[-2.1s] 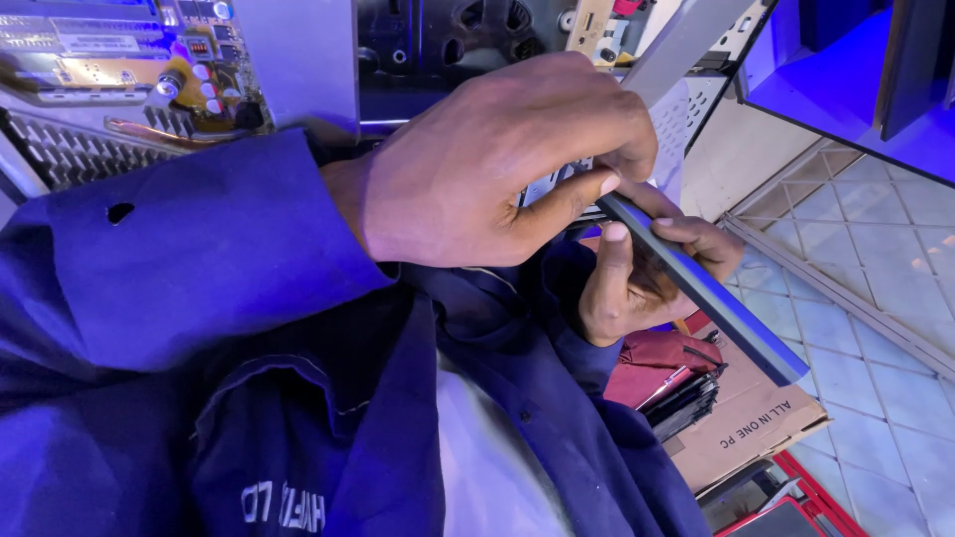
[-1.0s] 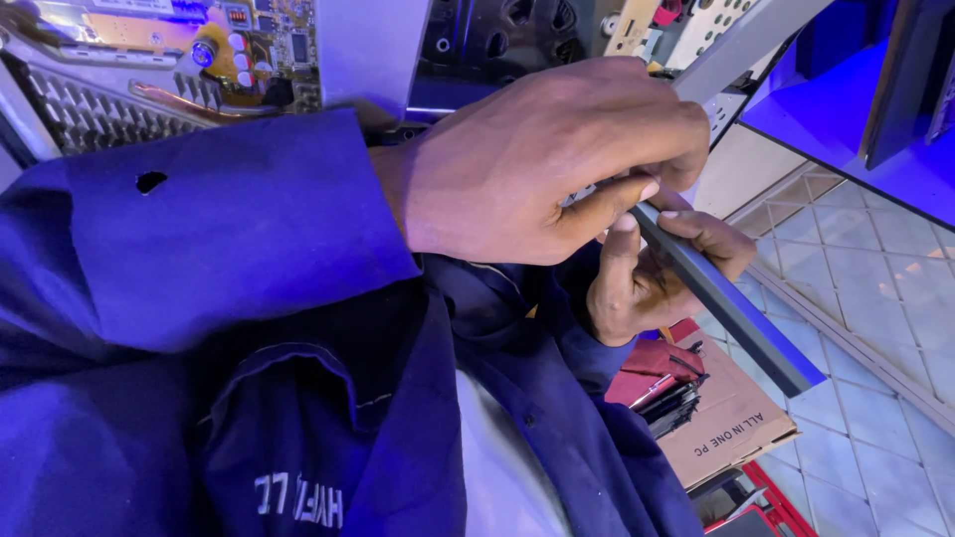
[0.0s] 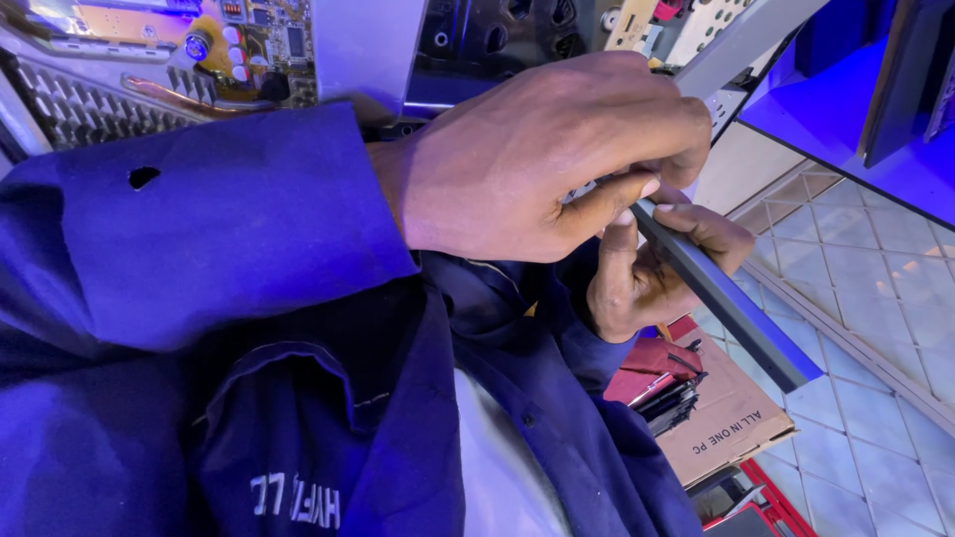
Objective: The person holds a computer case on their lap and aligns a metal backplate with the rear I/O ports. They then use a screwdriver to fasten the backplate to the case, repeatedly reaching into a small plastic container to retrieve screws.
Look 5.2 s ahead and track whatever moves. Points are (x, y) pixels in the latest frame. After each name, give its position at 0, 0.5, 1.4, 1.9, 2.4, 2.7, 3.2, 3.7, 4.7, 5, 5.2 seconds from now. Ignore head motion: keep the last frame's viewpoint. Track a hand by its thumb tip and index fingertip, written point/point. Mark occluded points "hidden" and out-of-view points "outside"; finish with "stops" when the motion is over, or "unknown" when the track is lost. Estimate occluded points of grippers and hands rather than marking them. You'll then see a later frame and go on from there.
dark grey pen-style electric screwdriver: (722, 295) (722, 292) (714, 297) (719, 292) (719, 281) (722, 278) (714, 291) (708, 292) (823, 360) (793, 259) (781, 260)
left hand: (644, 172)/(658, 191) (649, 173)/(659, 191) (649, 179)/(656, 193) (652, 179)/(663, 196) (643, 178)/(670, 192) (641, 180)/(672, 190) (646, 185)/(678, 194) (641, 185)/(672, 198) (708, 184)/(730, 184) (737, 121)/(717, 127) (705, 105)/(686, 137)
right hand: (627, 216)/(663, 220) (624, 212)/(663, 217) (625, 210)/(654, 221) (665, 271)/(727, 214) (736, 324)/(810, 301) (724, 302)/(780, 294) (708, 326)/(864, 378) (724, 328)/(806, 350) (826, 362)/(824, 358) (789, 281)/(801, 253) (781, 279)/(770, 253)

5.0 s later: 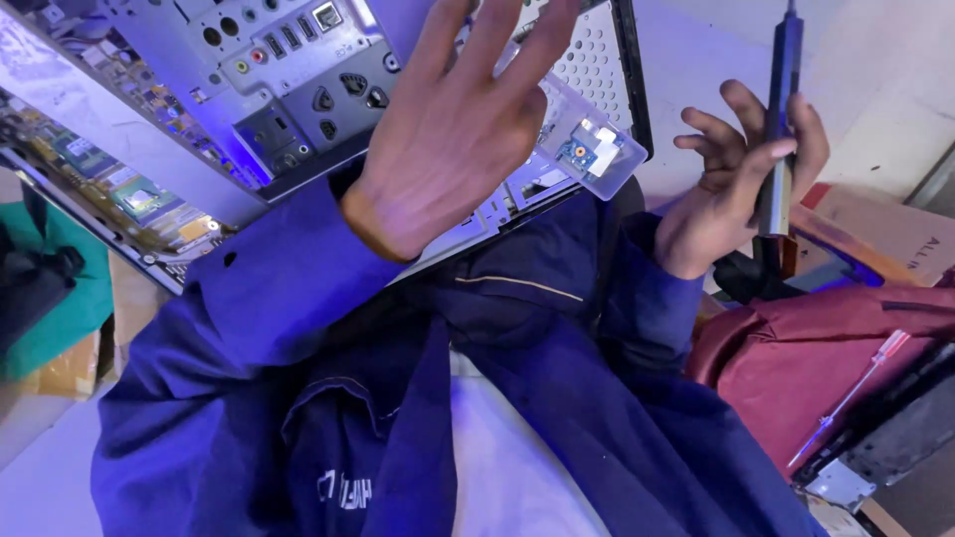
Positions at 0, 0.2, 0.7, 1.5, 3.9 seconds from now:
left hand: (508, 60)/(512, 72) (510, 58)/(528, 89) (513, 53)/(522, 116) (506, 68)/(515, 100) (277, 200)/(276, 148)
right hand: (787, 150)/(796, 108) (777, 153)/(766, 129) stops

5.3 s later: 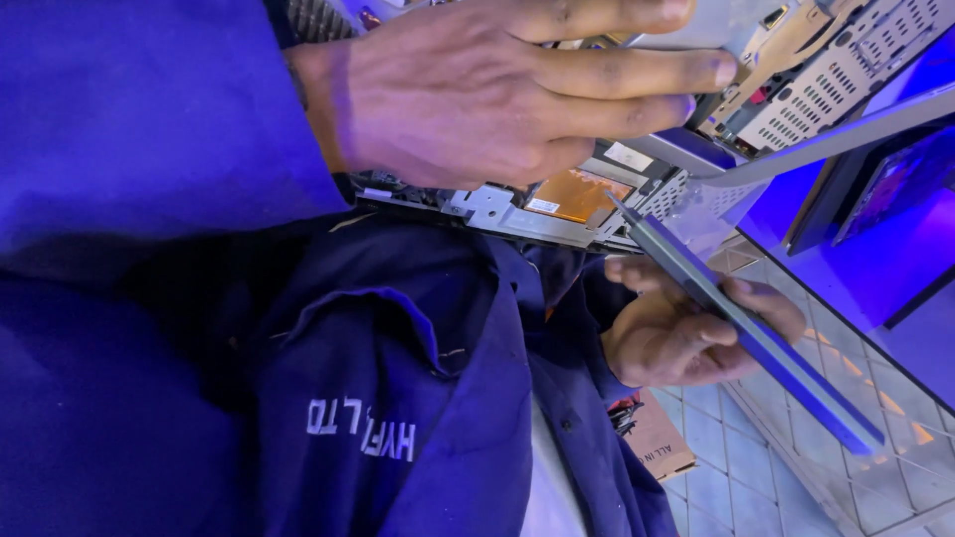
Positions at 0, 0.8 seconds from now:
dark grey pen-style electric screwdriver: (746, 328) (695, 302)
left hand: (603, 214)/(685, 99) (598, 143)/(682, 101)
right hand: (693, 311)/(720, 285) (633, 264)/(675, 245)

